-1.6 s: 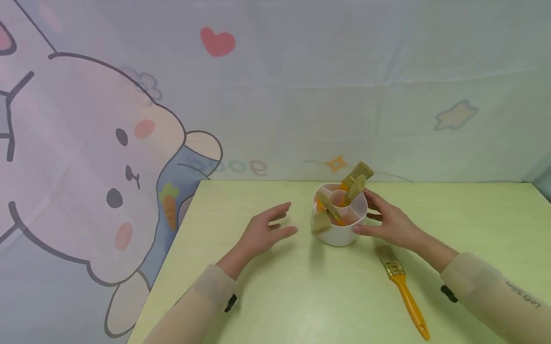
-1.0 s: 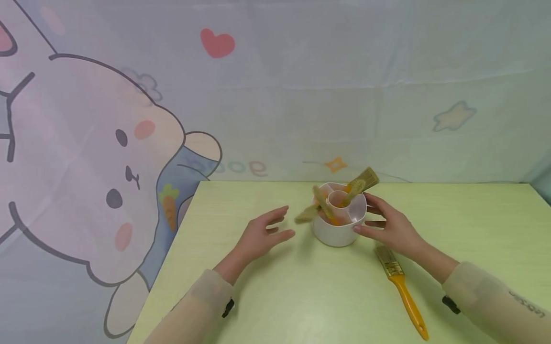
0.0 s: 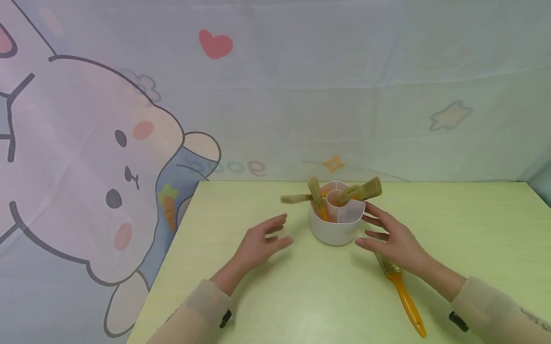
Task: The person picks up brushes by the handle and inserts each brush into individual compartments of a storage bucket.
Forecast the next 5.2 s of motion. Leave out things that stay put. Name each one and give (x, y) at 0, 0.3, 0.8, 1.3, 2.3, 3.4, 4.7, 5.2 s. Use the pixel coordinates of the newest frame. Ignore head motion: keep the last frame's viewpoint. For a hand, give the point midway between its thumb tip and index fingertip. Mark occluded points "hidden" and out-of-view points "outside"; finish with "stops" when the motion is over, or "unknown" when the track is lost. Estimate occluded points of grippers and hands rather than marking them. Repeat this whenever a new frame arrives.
left hand: (287, 223) (290, 225) (303, 227) (319, 230) (315, 221) (316, 213) stops
right hand: (352, 219) (352, 221) (354, 225) (364, 226) (384, 231) (385, 248) (385, 273) (391, 272)

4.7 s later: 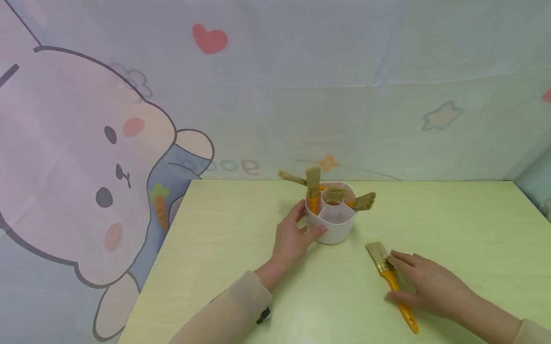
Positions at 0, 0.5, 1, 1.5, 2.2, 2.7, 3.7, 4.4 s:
paintbrush with orange handle: (393, 281) (395, 278) (396, 276) (398, 273) (398, 269) (397, 264) (386, 242) (360, 226)
right hand: (378, 271) (384, 270) (381, 266) (381, 262) (385, 262) (389, 259) (377, 239) (350, 224)

